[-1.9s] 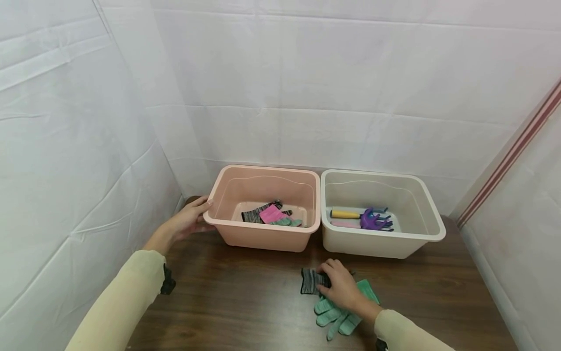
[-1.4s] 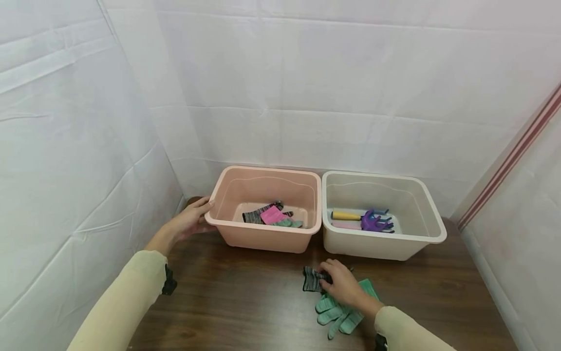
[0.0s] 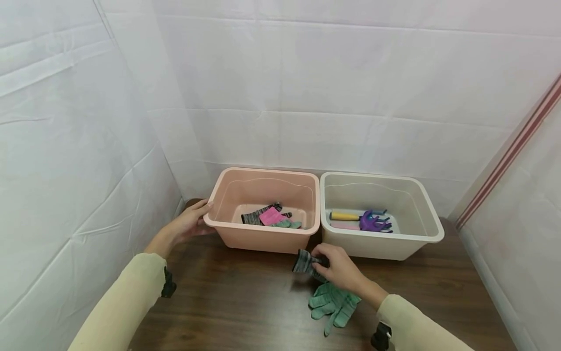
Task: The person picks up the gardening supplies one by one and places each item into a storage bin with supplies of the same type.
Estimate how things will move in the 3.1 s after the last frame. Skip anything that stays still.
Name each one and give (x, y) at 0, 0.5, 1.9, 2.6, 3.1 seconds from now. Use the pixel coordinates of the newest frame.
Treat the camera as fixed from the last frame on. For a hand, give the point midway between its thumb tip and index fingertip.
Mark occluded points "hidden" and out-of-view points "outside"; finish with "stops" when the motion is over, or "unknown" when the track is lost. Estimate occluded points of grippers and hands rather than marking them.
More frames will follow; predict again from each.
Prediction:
gray and black knit glove: (309, 264) (306, 264) (293, 258) (291, 242) (288, 227)
right hand: (305, 258) (301, 256) (287, 247) (287, 233) (285, 221)

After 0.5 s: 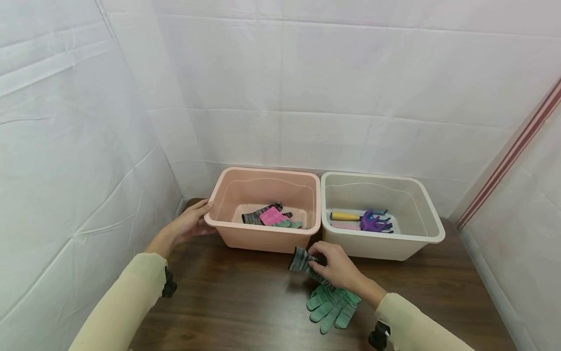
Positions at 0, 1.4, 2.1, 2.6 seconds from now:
gray and black knit glove: (307, 264) (294, 258) (292, 242) (289, 227)
right hand: (301, 256) (288, 247) (287, 233) (286, 221)

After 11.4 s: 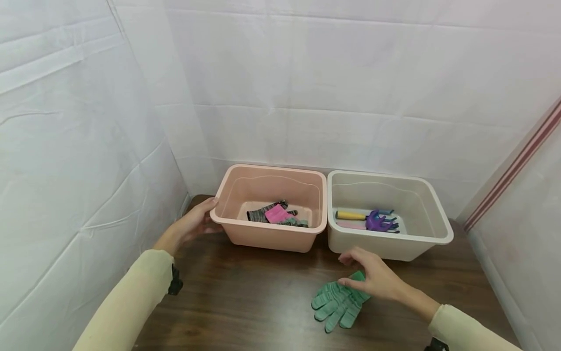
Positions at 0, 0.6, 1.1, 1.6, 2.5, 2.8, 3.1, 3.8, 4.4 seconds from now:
green knit glove: (341, 300) (341, 300) (338, 300) (337, 301) (336, 296) (334, 289) (331, 281) (321, 265) (312, 252)
right hand: (331, 267) (336, 277) (330, 284) (329, 287) (332, 282) (330, 276) (328, 271) (319, 255) (311, 244)

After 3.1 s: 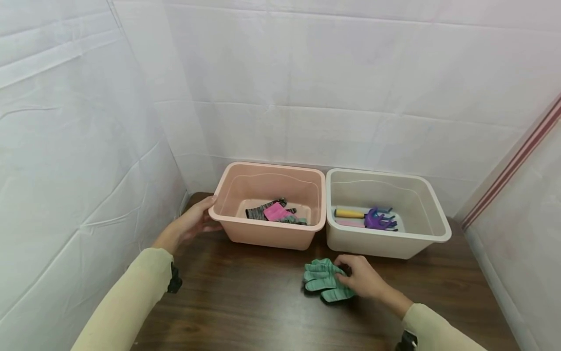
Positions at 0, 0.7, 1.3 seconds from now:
green knit glove: (330, 279) (320, 262) (311, 250)
right hand: (326, 268) (318, 253) (309, 241)

